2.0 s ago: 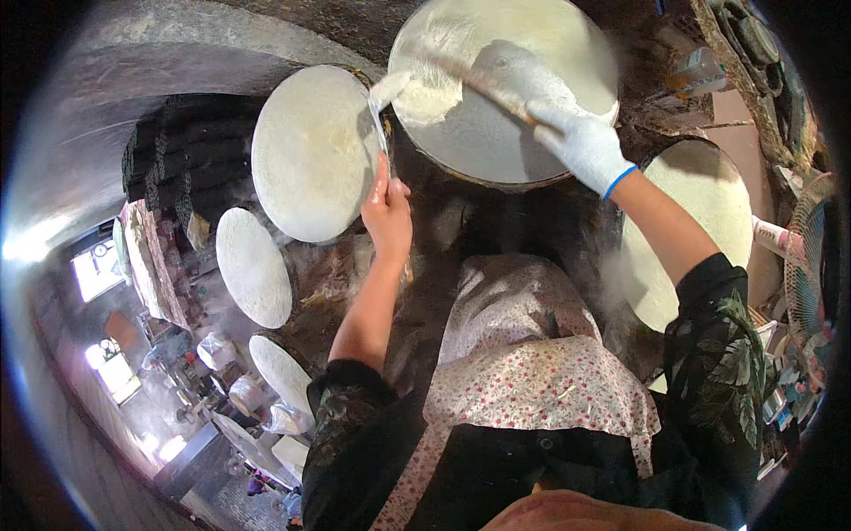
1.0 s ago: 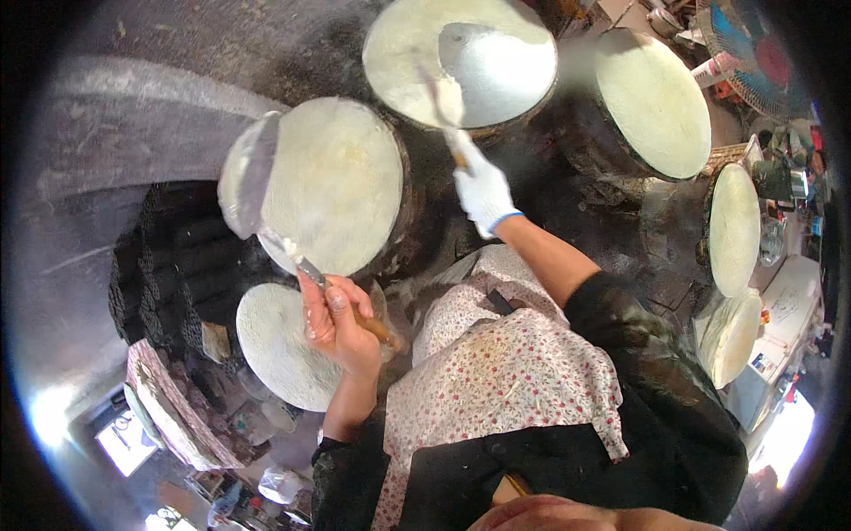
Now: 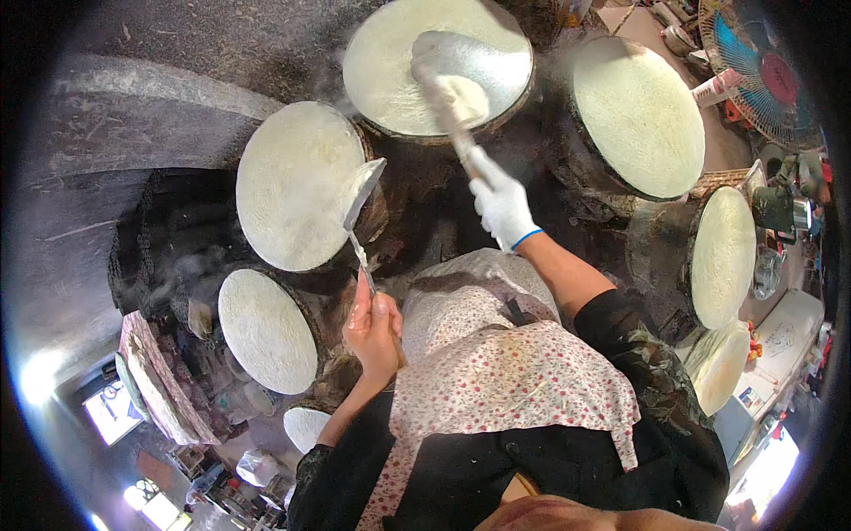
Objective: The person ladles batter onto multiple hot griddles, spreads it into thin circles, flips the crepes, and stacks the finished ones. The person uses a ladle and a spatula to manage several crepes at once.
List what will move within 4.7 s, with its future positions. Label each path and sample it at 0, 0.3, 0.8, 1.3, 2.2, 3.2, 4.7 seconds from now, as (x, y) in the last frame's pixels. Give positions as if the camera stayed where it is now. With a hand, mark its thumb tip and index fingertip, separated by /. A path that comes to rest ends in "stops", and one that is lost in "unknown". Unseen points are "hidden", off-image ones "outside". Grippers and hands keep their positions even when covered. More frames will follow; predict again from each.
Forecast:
metal ladle with wooden handle: (359, 250) (391, 246) (418, 259) (424, 236) (418, 205) (341, 240) (390, 124)
long flat spatula: (452, 126) (486, 113) (527, 86) (521, 81) (478, 70) (471, 74) (476, 96)
left hand: (382, 297)/(359, 267) (419, 292)/(393, 261) (455, 301)/(421, 274) (461, 281)/(426, 254) (444, 253)/(417, 221) (363, 281)/(342, 250) (395, 141)/(391, 123)
right hand: (489, 183)/(483, 153) (523, 169)/(512, 147) (549, 126)/(540, 100) (550, 147)/(543, 127) (503, 122)/(503, 107) (494, 113)/(492, 96) (524, 140)/(521, 119)

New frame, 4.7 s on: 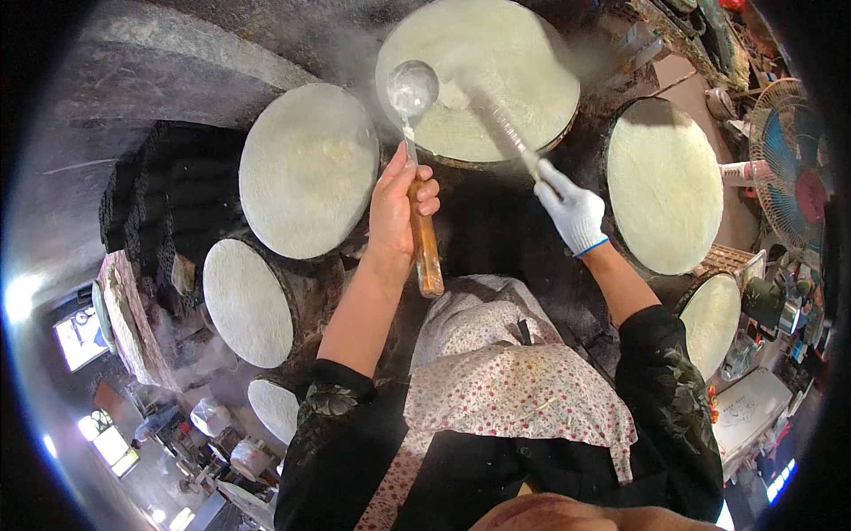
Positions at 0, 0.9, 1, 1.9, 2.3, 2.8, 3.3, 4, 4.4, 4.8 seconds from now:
metal ladle with wooden handle: (411, 143) (349, 179) (339, 181) (346, 135) (341, 136) (279, 171) (352, 149) (285, 202) (322, 198) (357, 171)
long flat spatula: (505, 130) (487, 135) (500, 128) (395, 152) (392, 152) (378, 144) (397, 156) (407, 157) (397, 176) (403, 180)
left hand: (412, 165)/(412, 141) (343, 195)/(345, 179) (333, 197)/(336, 178) (360, 149)/(338, 134) (352, 145)/(336, 134) (278, 180)/(280, 170) (364, 161)/(348, 148) (287, 216)/(288, 209) (325, 217)/(325, 196) (376, 192)/(358, 173)
right hand: (541, 188)/(544, 167) (510, 198)/(516, 177) (515, 194)/(523, 173) (427, 204)/(429, 179) (432, 211)/(433, 187) (411, 204)/(422, 180) (433, 216)/(441, 193) (435, 228)/(445, 203) (424, 246)/(433, 221) (439, 246)/(441, 220)

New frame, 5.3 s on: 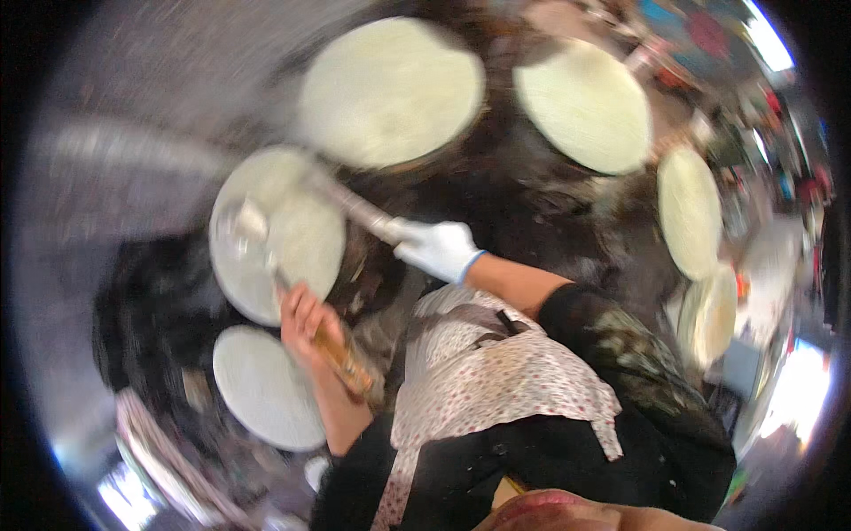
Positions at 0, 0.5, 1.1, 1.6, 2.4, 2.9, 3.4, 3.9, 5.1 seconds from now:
metal ladle with wooden handle: (279, 276) (380, 288) (549, 260) (537, 274) (587, 279) (646, 309) (631, 330) (630, 331) (662, 339)
long flat spatula: (356, 208) (424, 254) (596, 95) (632, 85) (756, 175) (691, 208) (689, 215) (708, 204) (721, 333)
thin round crepe: (585, 106) (585, 106) (585, 106) (585, 106) (717, 146) (691, 205) (690, 211) (690, 211) (702, 297)
left hand: (282, 294)/(288, 309) (377, 308)/(388, 327) (554, 293)/(547, 265) (540, 301)/(533, 274) (579, 298)/(583, 276) (643, 327)/(646, 309) (632, 348)/(627, 323) (628, 351)/(627, 329) (658, 353)/(663, 336)
right hand: (403, 253)/(391, 228) (485, 264)/(457, 257) (629, 155)/(623, 129) (644, 130)/(645, 127) (742, 183)/(747, 178) (694, 257)/(697, 258) (687, 265)/(692, 251) (689, 253)/(698, 229) (708, 339)/(704, 339)

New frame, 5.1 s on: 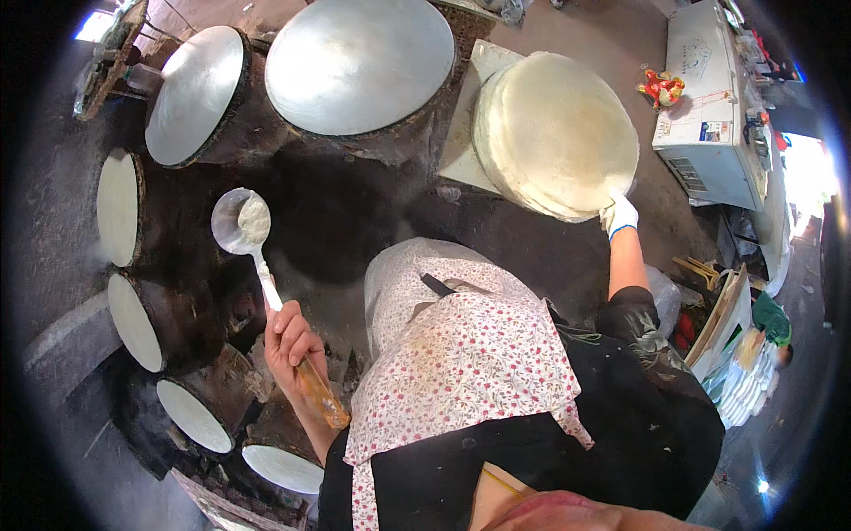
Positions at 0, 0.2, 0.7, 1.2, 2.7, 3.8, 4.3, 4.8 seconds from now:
metal ladle with wooden handle: (270, 289) (300, 292) (382, 409) (405, 508) outside (111, 407) (101, 287) (77, 319)
long flat spatula: (615, 169) (635, 188) (568, 205) (382, 517) outside (89, 312) (106, 264) (100, 287)
thin round crepe: (564, 133) outside stops
left hand: (264, 312)/(270, 285) (298, 324)/(303, 309) (382, 429)/(375, 404) (408, 509)/(401, 508) outside (117, 414)/(118, 417) (107, 292)/(99, 284) (86, 319)/(79, 318)
right hand: (609, 185)/(606, 188) (602, 191)/(599, 193) (560, 276)/(563, 243) (390, 514)/(384, 510) outside (121, 329)/(110, 309) (130, 290)/(122, 271) (115, 309)/(113, 294)

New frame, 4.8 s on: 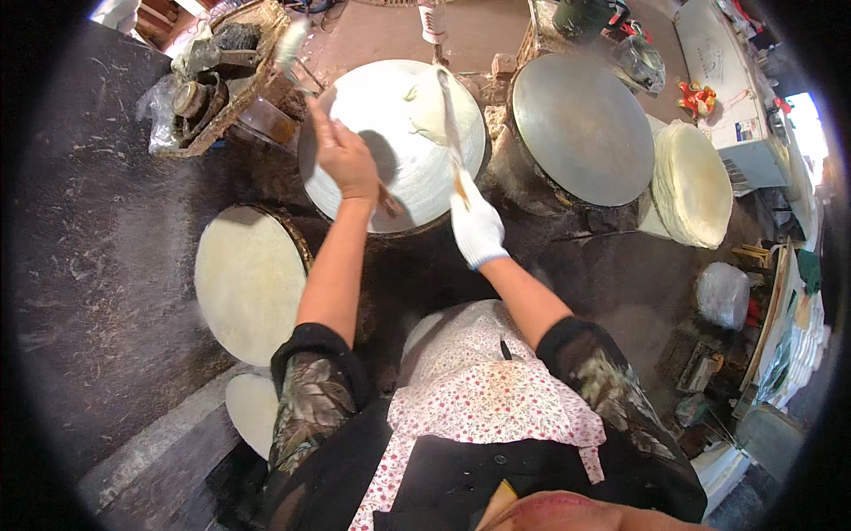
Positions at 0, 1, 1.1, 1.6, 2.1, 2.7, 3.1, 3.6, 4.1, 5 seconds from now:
metal ladle with wooden handle: (312, 96) (269, 286) (268, 286) (293, 287) (394, 251) (435, 260) (412, 271) (340, 209) (417, 217) (280, 439)
long flat spatula: (452, 133) (350, 150) (319, 153) (390, 112) (394, 137) (459, 49) (416, 80) (397, 148) (438, 149) (387, 216)
left hand: (343, 123)/(318, 97) (288, 325)/(270, 295) (288, 327)/(270, 297) (327, 325)/(298, 296) (440, 289)/(399, 269) (486, 280)/(442, 269) (456, 294)/(419, 287) (379, 229)/(352, 220) (453, 244)/(426, 227) (322, 451)/(277, 432)
right hand: (459, 196)/(466, 171) (368, 196)/(375, 171) (360, 194)/(364, 169) (404, 163)/(402, 142) (450, 149)/(432, 132) (489, 89)/(472, 79) (453, 107)/(443, 99) (452, 131)/(436, 127) (500, 136)/(480, 129) (402, 287)/(392, 258)

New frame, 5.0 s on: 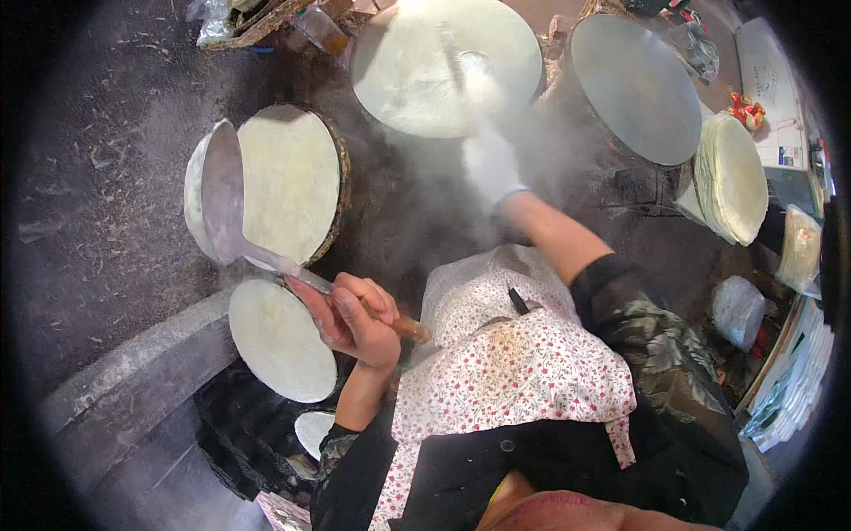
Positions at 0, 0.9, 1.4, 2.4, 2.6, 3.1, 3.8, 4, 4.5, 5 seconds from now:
metal ladle with wooden handle: (286, 267) (492, 169) (617, 116) (529, 28) (525, 65) (500, 95) (793, 155) (792, 152) (762, 134) (723, 64)
long flat spatula: (459, 80) (553, 94) (611, 113) (570, 39) (559, 49) (530, 94) (751, 162) (777, 170) (771, 167) (757, 121)
left hand: (338, 291)/(284, 263) (526, 216)/(480, 172) (639, 162)/(612, 116) (542, 51)/(515, 40) (532, 67)/(517, 66) (483, 118)/(494, 139) (793, 156)/(797, 154) (792, 151)/(793, 147) (760, 145)/(762, 132) (725, 84)/(721, 65)
right hand: (461, 154)/(454, 124) (574, 140)/(564, 112) (626, 127)/(612, 99) (603, 70)/(589, 56) (589, 84)/(581, 69) (582, 126)/(571, 106) (752, 200)/(748, 176) (776, 203)/(774, 186) (769, 202)/(769, 193) (755, 154)/(755, 148)

